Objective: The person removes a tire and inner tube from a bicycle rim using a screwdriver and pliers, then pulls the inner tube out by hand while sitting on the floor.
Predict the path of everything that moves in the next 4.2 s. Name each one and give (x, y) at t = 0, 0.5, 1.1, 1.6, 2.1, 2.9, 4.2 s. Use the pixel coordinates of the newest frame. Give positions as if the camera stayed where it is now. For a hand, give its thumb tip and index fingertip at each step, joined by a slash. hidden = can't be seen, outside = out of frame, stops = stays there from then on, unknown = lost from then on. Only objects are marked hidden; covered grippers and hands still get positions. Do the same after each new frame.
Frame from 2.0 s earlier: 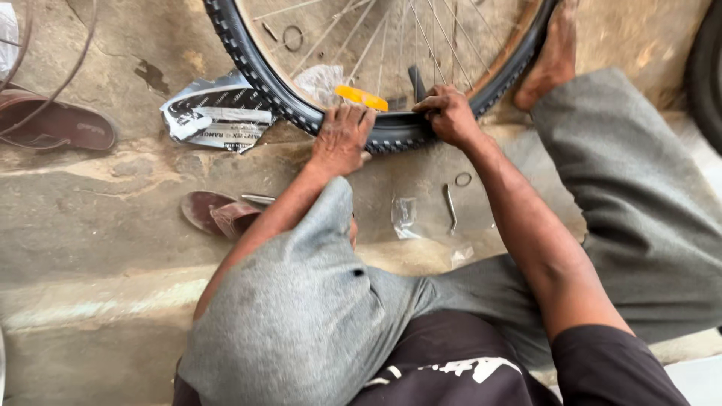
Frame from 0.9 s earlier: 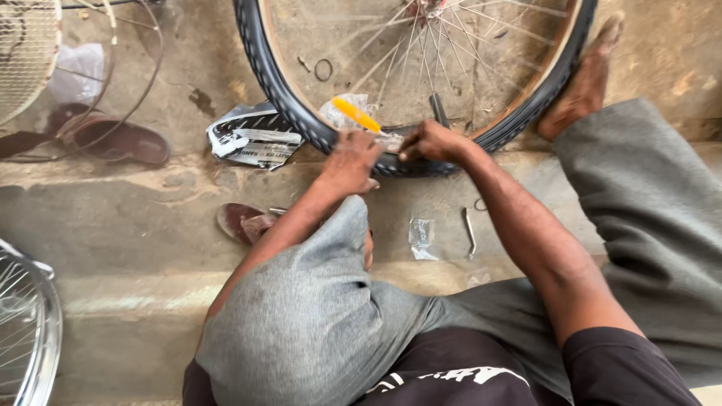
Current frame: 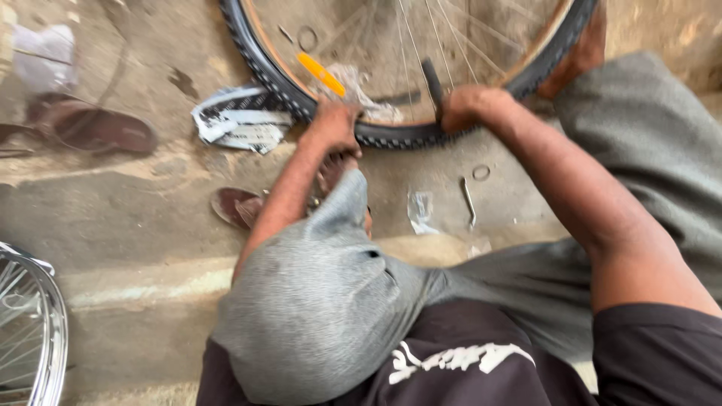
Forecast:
bicycle wheel with black knobby tire and orange reflectors: (408, 32) (412, 18) (404, 26) outside outside outside outside
metal tire lever: (468, 203) (468, 203) (469, 203) (453, 188) (418, 68) (377, 88) (288, 41)
left hand: (357, 156)/(360, 115) (356, 157)/(358, 118) (326, 122)/(305, 112) (320, 68)/(306, 75) (290, 40)/(279, 51) (283, 45)/(274, 50) (275, 29)/(267, 30)
right hand: (451, 124)/(443, 124) (457, 122)/(460, 113) (463, 198)/(472, 194) (455, 191)/(454, 187) (429, 84)/(434, 80) (377, 98)/(374, 105) (310, 56)/(317, 65)

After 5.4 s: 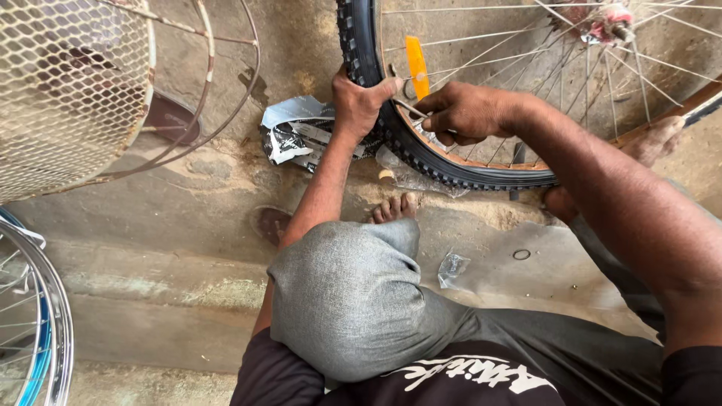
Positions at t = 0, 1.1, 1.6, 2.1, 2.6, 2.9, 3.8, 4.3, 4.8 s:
bicycle wheel with black knobby tire and orange reflectors: (575, 47) (580, 38) (579, 45) (571, 53) (566, 55) (577, 54) (528, 65) (581, 10) (585, 6)
metal tire lever: (414, 111) (374, 108) (378, 113) (436, 134) (434, 135) (409, 163) (451, 138) (472, 137) (484, 147)
left hand: (395, 79)/(382, 74) (356, 15)/(355, 23) outside/(345, 1) outside/(343, 0) (355, 4)/(352, 8) (356, 5)/(353, 12) (368, 13)/(343, 10) (392, 144)/(409, 122) (389, 143)/(420, 122)
right hand: (423, 124)/(413, 110) (357, 124)/(352, 125) (365, 132)/(367, 132) (448, 145)/(451, 149) (447, 145)/(433, 148) (403, 174)/(406, 180) (456, 155)/(459, 148) (468, 149)/(456, 151) (480, 163)/(469, 167)

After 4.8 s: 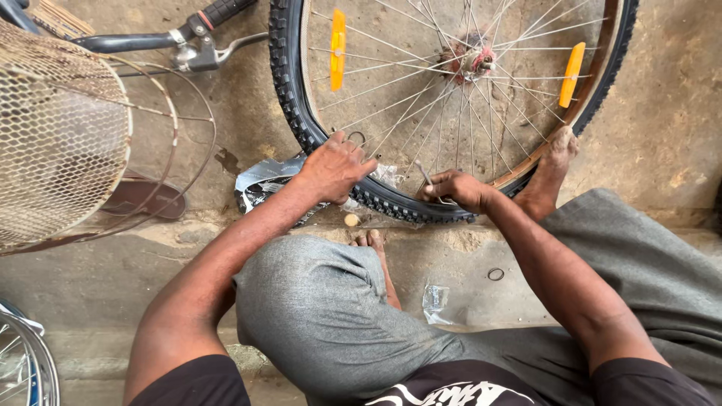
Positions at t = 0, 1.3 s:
left hand: (341, 185)/(363, 164) (340, 192)/(377, 159)
right hand: (425, 191)/(420, 198) (402, 191)/(391, 185)

